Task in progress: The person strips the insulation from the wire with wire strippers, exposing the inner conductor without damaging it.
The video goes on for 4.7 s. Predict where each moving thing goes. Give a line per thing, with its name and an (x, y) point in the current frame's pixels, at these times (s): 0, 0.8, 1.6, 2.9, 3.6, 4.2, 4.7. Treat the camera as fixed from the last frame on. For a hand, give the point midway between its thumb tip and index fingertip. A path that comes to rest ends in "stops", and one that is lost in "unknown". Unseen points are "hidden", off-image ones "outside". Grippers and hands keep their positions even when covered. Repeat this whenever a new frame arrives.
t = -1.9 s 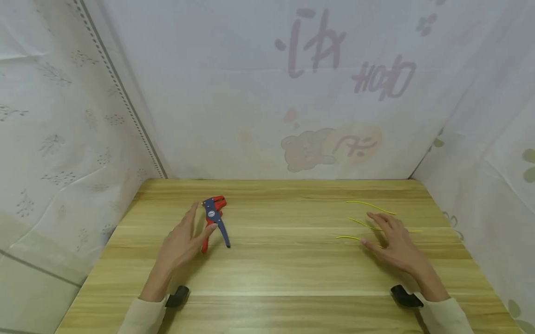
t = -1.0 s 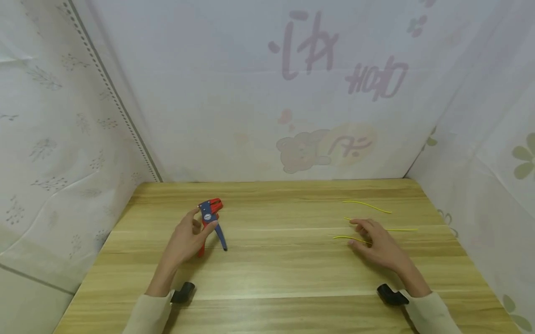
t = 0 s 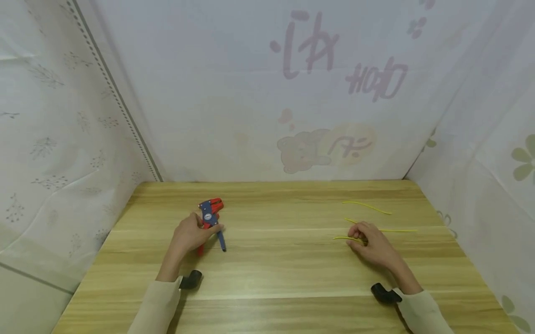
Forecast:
red and blue wire stripper: (210, 219) (209, 220) (211, 220) (216, 220) (217, 218) (219, 220) (226, 220)
yellow wire: (355, 239) (349, 240) (348, 236) (340, 231) (333, 227) (328, 224) (325, 222)
left hand: (205, 228) (205, 233) (205, 231) (213, 224) (218, 221) (227, 228) (232, 222)
right hand: (345, 242) (345, 243) (344, 240) (336, 235) (328, 232) (323, 228) (319, 226)

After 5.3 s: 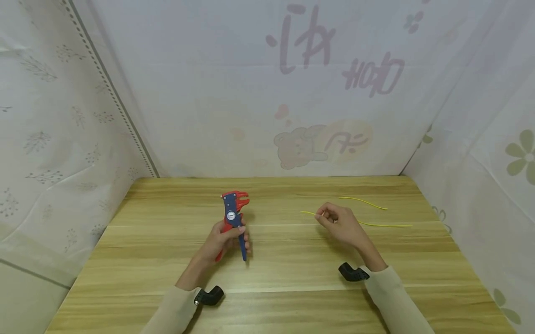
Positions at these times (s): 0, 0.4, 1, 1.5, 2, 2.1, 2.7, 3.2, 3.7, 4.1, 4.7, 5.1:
red and blue wire stripper: (232, 219) (238, 219) (244, 220) (250, 221) (253, 223) (254, 223) (260, 224) (264, 227) stops
yellow wire: (317, 215) (314, 214) (311, 211) (310, 209) (306, 207) (306, 207) (303, 206) (302, 207) (301, 209) (299, 211) stops
left hand: (239, 228) (245, 229) (251, 231) (257, 232) (261, 235) (261, 235) (268, 236) (272, 239) (274, 242) (274, 242) stops
right hand: (311, 219) (308, 218) (306, 215) (304, 213) (300, 212) (299, 211) (297, 211) (297, 212) (294, 213) stops

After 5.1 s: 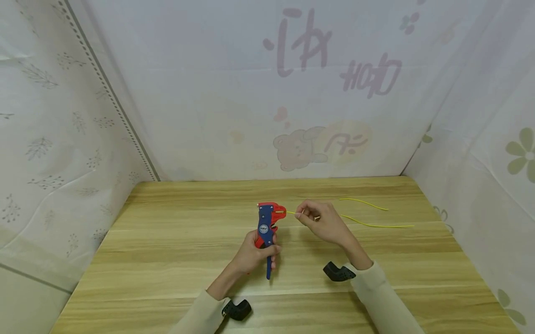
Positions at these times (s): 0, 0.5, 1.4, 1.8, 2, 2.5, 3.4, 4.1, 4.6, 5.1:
red and blue wire stripper: (264, 232) (259, 228) (257, 228) (253, 226) (252, 225) (247, 221) stops
yellow wire: (297, 213) (297, 212) (299, 211) (301, 210) (303, 211) (309, 212) (319, 221) (327, 226) (335, 229) (345, 228)
left hand: (273, 249) (266, 245) (266, 240) (263, 239) (261, 238) (255, 235) stops
right hand: (290, 217) (289, 215) (293, 214) (295, 214) (297, 215) (303, 216) (314, 225) (322, 231) (331, 234) (340, 231)

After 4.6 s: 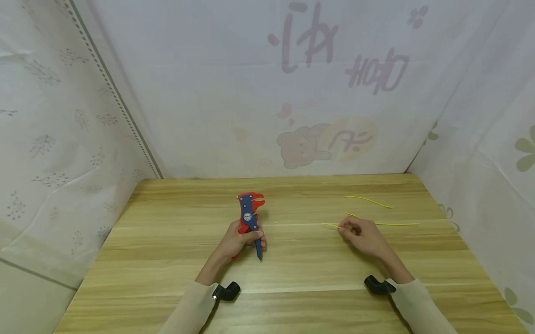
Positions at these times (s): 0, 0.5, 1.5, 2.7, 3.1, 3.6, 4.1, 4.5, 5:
yellow wire: (339, 227) (349, 226) (358, 229) stops
yellow wire: (382, 224) (382, 224) (382, 224) (382, 224) (371, 224) (368, 225) (364, 223) (361, 221) (358, 222)
right hand: (335, 232) (345, 229) (356, 228) (363, 215) (359, 218) (361, 219) (360, 217) (358, 215) (352, 214)

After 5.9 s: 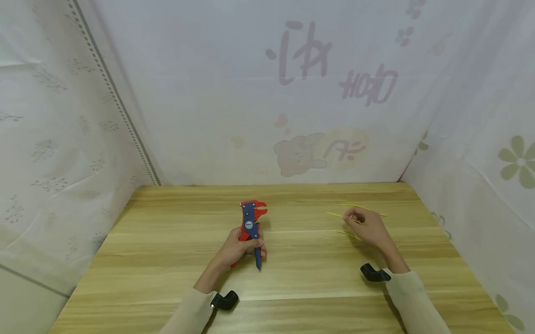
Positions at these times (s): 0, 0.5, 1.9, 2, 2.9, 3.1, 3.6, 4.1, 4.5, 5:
red and blue wire stripper: (249, 228) (254, 229) (264, 227) (264, 227) (271, 225) (271, 225) (274, 228) stops
yellow wire: (346, 217) (341, 216) (326, 207) (326, 207) (322, 206) (321, 206) (318, 208) stops
left hand: (257, 240) (262, 242) (273, 239) (274, 240) (281, 239) (281, 240) (283, 243) (283, 244) stops
right hand: (339, 219) (334, 217) (316, 209) (316, 209) (310, 208) (310, 209) (306, 210) stops

